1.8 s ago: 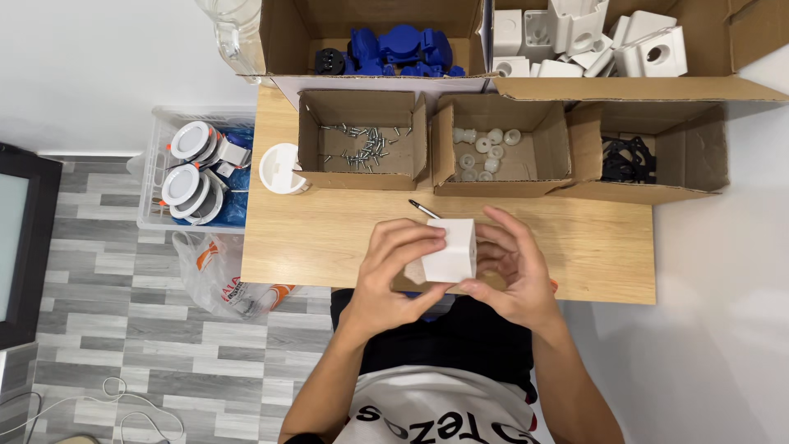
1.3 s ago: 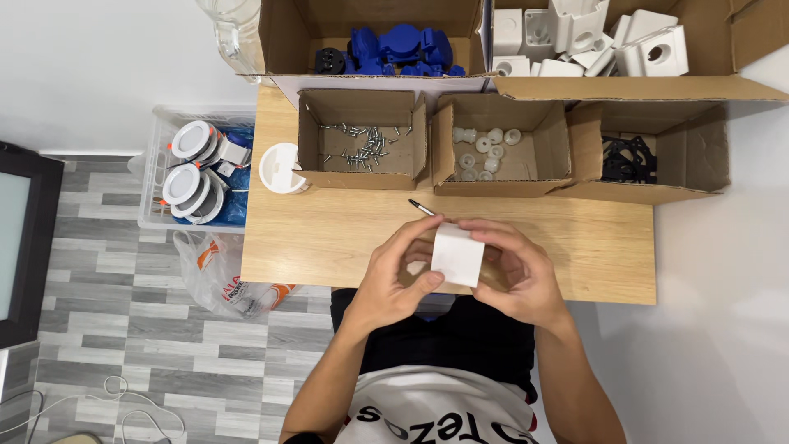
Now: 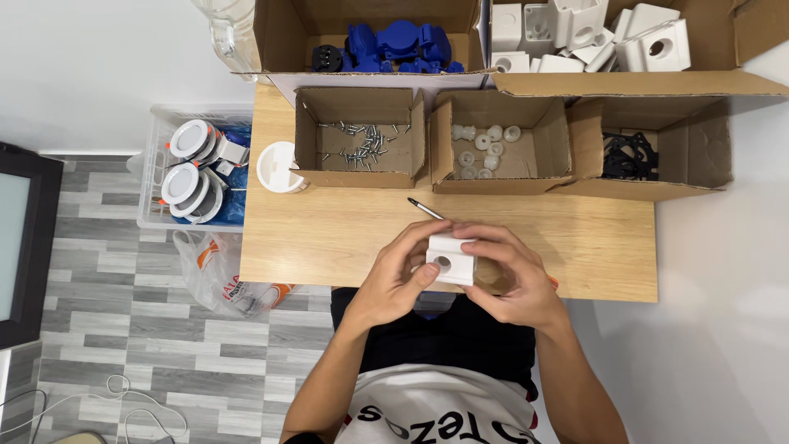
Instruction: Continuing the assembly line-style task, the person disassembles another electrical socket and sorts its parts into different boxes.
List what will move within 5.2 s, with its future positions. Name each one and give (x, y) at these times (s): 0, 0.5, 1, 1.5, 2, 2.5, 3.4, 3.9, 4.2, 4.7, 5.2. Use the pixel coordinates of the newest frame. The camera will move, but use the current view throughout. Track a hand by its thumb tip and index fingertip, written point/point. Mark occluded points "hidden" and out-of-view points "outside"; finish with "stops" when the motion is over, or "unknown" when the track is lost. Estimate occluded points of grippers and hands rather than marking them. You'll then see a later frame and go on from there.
white plastic socket housing: (450, 260) (452, 252) (456, 251) (466, 228) outside outside stops
white socket with blue cover: hidden hidden hidden hidden hidden hidden hidden (261, 196) (272, 187) (247, 193) (185, 232)
left hand: (438, 265)/(448, 222) (453, 288)/(446, 236) (447, 292)/(436, 215) (451, 266)/(433, 197) (454, 261)/(449, 220) (463, 269)/(458, 235) (350, 329)/(348, 331) (250, 204)/(225, 189) (287, 199)/(268, 179) (265, 203)/(245, 186) (228, 237)/(180, 205)
right hand: (455, 281)/(458, 247) (458, 289)/(471, 216) (454, 278)/(461, 236) (463, 262)/(469, 211) outside (686, 28)/outside (360, 316)/(350, 302) (359, 302)/(352, 303) (365, 297)/(364, 301) (355, 307)/(353, 306) (370, 320)/(361, 304)

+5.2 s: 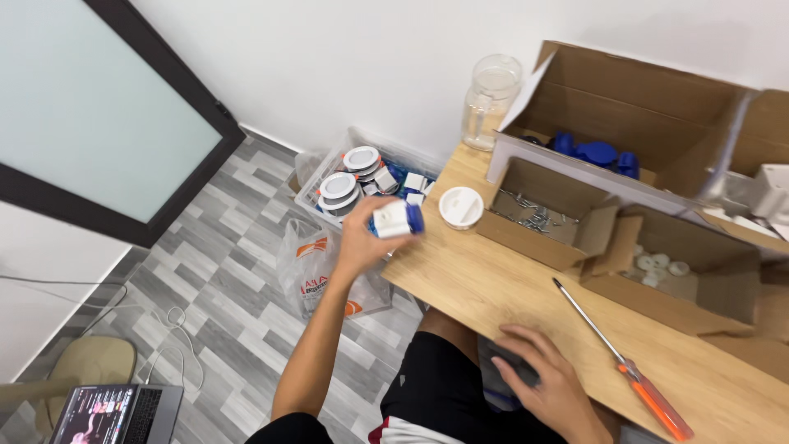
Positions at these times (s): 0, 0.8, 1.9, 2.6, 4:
white socket with blue cover: (396, 220) (583, 347) stops
left hand: (416, 237)/(399, 200) (582, 372)/(596, 329) (591, 361)/(596, 318) (582, 359)/(563, 325) (592, 364)/(572, 323)
right hand: (498, 362)/(496, 343) (580, 363)/(602, 342) (588, 366)/(613, 328) (568, 342)/(576, 333) (592, 348)/(580, 331)

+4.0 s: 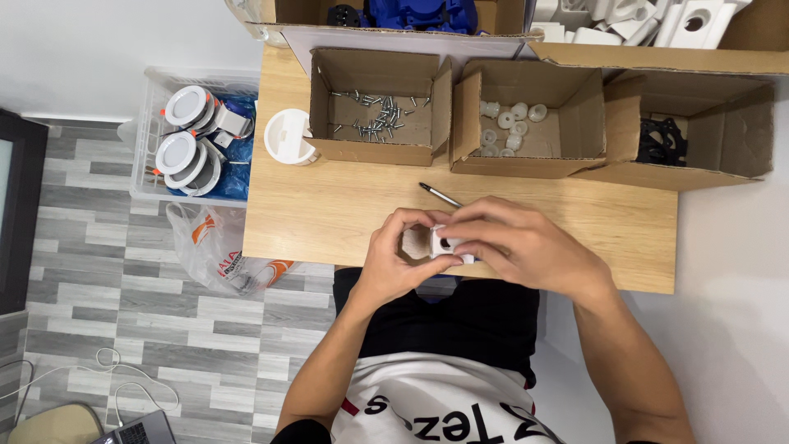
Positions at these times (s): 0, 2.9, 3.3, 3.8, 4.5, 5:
orange-handled screwdriver: (451, 201) (451, 201) (513, 238) (600, 282) (583, 279) (574, 278)
left hand: (465, 261)/(436, 226) (484, 271)/(478, 228) (478, 264)/(479, 229) stops
right hand: (455, 249)/(438, 239) (592, 289)/(583, 292) (540, 262)/(555, 245) (667, 292)/(672, 291) (644, 288)/(640, 285) (625, 286)/(626, 281)

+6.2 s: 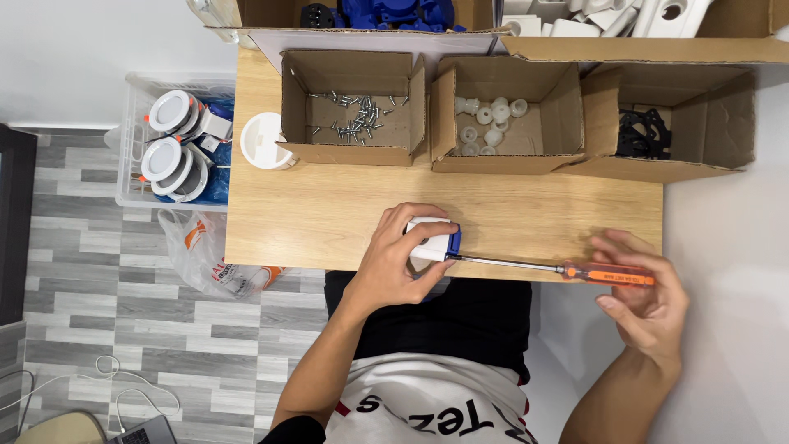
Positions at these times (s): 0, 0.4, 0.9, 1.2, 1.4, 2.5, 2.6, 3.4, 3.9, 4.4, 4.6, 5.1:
orange-handled screwdriver: (557, 268) (557, 275) (554, 273) (557, 274) (560, 271) (558, 278) (558, 277) (555, 279) (563, 277) (571, 281) (576, 285) (582, 282)
small metal screw: hidden hidden hidden hidden hidden hidden hidden (449, 258) (448, 257) (450, 255) (456, 260) (467, 267)
left hand: (453, 257)/(454, 228) (451, 257)/(453, 228) (451, 258)/(453, 229) (451, 257)/(453, 228) (451, 257)/(453, 228) (449, 258)/(454, 228) (447, 259)/(454, 229) (442, 263)/(452, 230) (443, 260)/(452, 230) (449, 259)/(457, 240) (461, 265)/(461, 253) (466, 266)/(466, 259)
right hand: (601, 292)/(618, 262) (613, 284)/(617, 270) (615, 292)/(606, 258) (609, 282)/(612, 270) (607, 295)/(634, 283) (605, 305)/(620, 290) (611, 299)/(608, 271) (611, 279)/(598, 270) (609, 303)/(630, 268) (620, 299)/(632, 292) (628, 302)/(640, 294) (636, 297)/(648, 290)

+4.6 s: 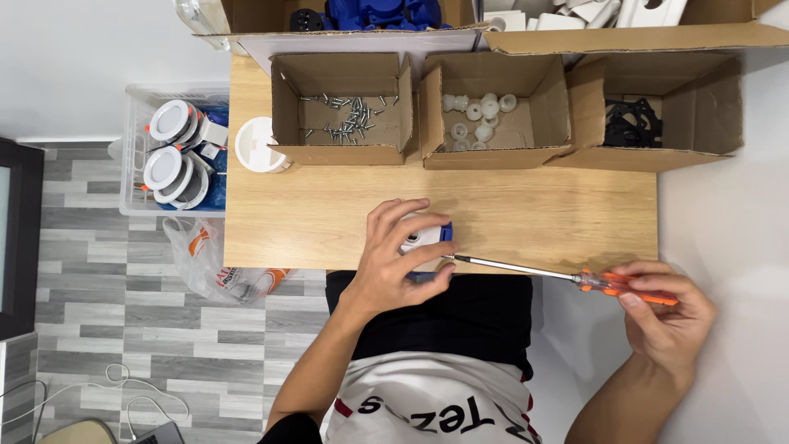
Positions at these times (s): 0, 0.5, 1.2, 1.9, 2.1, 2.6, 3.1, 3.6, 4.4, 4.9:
white socket with blue cover: (425, 242) (425, 238) (425, 238) (427, 224) stops
orange-handled screwdriver: (571, 277) (575, 273) (590, 243) (575, 250) (572, 252) (563, 258) (559, 264) (551, 265) (547, 259) (546, 259)
left hand: (454, 261)/(453, 249) (457, 261)/(457, 254) (424, 221)/(425, 184) (446, 248)/(447, 211) (438, 247)/(446, 219) (453, 255)/(448, 227) (450, 255)/(449, 229) (445, 256)/(446, 233) (442, 252)/(444, 235) (433, 245)/(442, 235)
right hand: (625, 294)/(637, 286) (633, 289)/(644, 281) (642, 275)/(653, 266) (654, 264)/(644, 255) (648, 262)/(640, 256) (633, 267)/(625, 260) (633, 260)/(609, 277) (601, 270)/(590, 268) (599, 266)/(589, 258) (604, 257)/(593, 244)

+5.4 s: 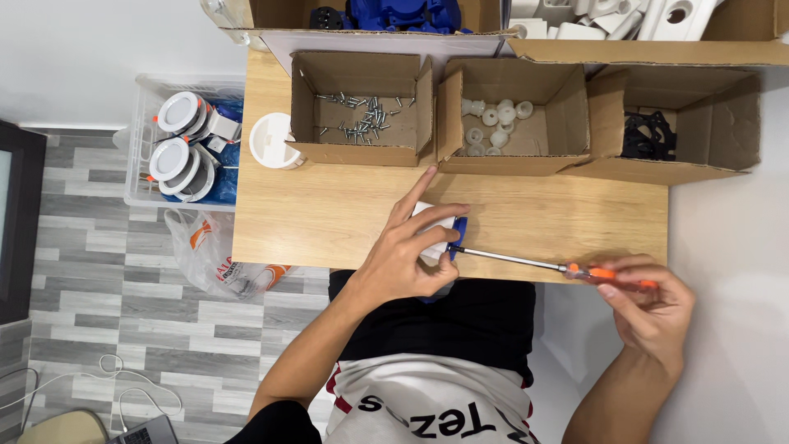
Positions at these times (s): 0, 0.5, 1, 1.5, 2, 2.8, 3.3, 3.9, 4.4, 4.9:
white socket with blue cover: (439, 232) (439, 230) (437, 233) (438, 235) (440, 235) (439, 241) (437, 248) stops
orange-handled screwdriver: (558, 268) (556, 273) (558, 267) (559, 268) (559, 269) (560, 267) (566, 268) (571, 275) (580, 273) (590, 253)
left hand: (444, 249)/(454, 243) (443, 250)/(453, 244) (443, 253)/(452, 245) (442, 252)/(454, 246) (443, 254)/(453, 248) (447, 257)/(454, 251) (450, 261)/(450, 258) (461, 262)/(458, 258) (469, 256)/(465, 251) (411, 165)/(420, 152)
right hand: (602, 290)/(621, 279) (610, 279)/(603, 275) (597, 294)/(625, 267) (601, 288)/(609, 282) (615, 268)/(601, 273) (618, 265)/(599, 271) (604, 298)/(628, 278) (622, 290)/(622, 283) (633, 288)/(636, 281) (646, 292)/(645, 274)

